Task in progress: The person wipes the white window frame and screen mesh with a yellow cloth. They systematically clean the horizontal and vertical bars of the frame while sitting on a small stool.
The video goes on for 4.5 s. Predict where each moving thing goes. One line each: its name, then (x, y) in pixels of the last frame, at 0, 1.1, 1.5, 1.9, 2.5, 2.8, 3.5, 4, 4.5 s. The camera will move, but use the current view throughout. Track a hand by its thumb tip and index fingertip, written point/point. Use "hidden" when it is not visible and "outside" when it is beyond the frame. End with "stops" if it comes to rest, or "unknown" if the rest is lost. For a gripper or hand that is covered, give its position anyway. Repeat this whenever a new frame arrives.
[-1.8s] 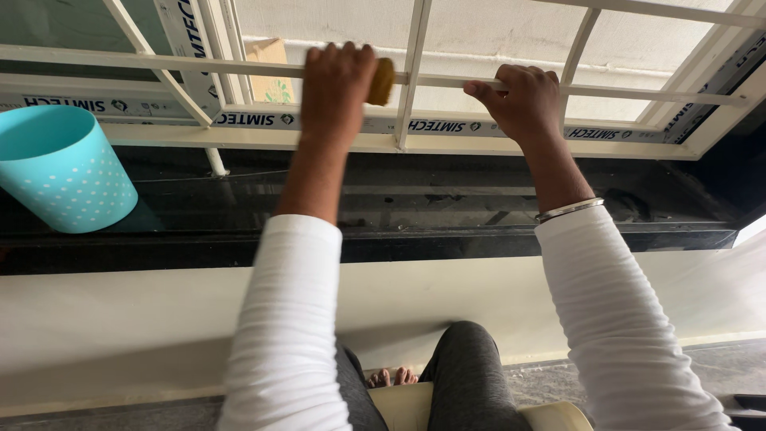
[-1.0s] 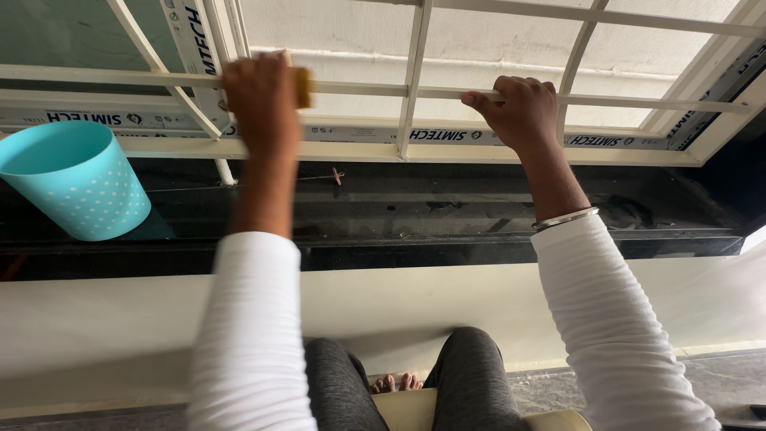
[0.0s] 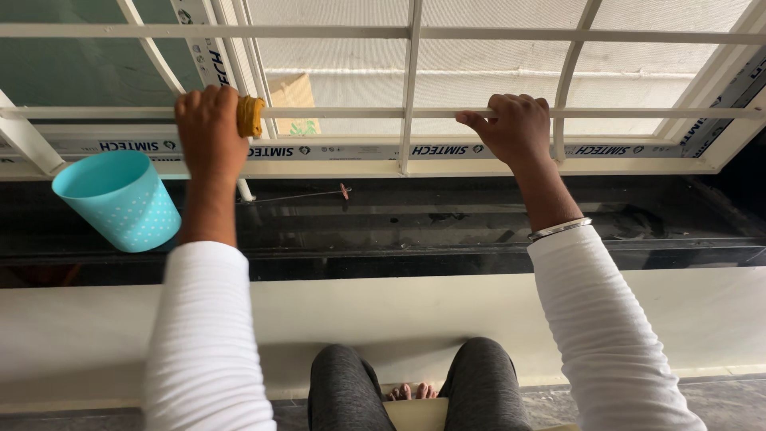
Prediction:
yellow cloth: (249, 116) (254, 116) (289, 113) (398, 115) (251, 122) (276, 118) (383, 122) (255, 118) (384, 125)
left hand: (234, 121)/(233, 106) (246, 120)/(247, 104) (277, 114)/(276, 100) (383, 114)/(384, 98) (242, 127)/(241, 105) (261, 120)/(259, 103) (366, 124)/(365, 104) (233, 111)/(231, 102) (366, 127)/(361, 106)

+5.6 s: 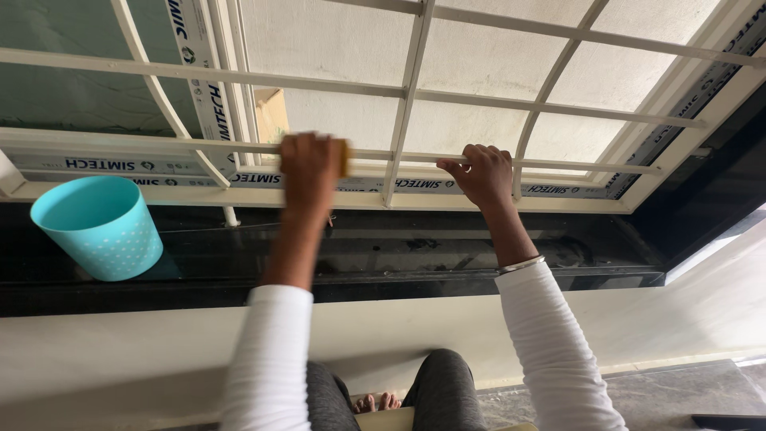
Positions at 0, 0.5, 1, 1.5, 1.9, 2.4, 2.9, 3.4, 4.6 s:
yellow cloth: (341, 158) (298, 155) (342, 158) (326, 157) (306, 157) (375, 155) (245, 158) (337, 148) (418, 233)
left hand: (333, 152)/(328, 138) (287, 144)/(283, 145) (332, 147)/(328, 141) (316, 152)/(318, 139) (294, 152)/(296, 140) (357, 156)/(363, 138) (227, 162)/(232, 142) (341, 162)/(336, 138) (436, 262)/(438, 270)
right hand: (436, 165)/(467, 173) (440, 165)/(471, 174) (439, 164)/(470, 174) (438, 164)/(471, 173) (439, 164)/(472, 172) (438, 162)/(469, 170) (434, 169)/(466, 176) (436, 177)/(469, 154) (438, 243)/(428, 221)

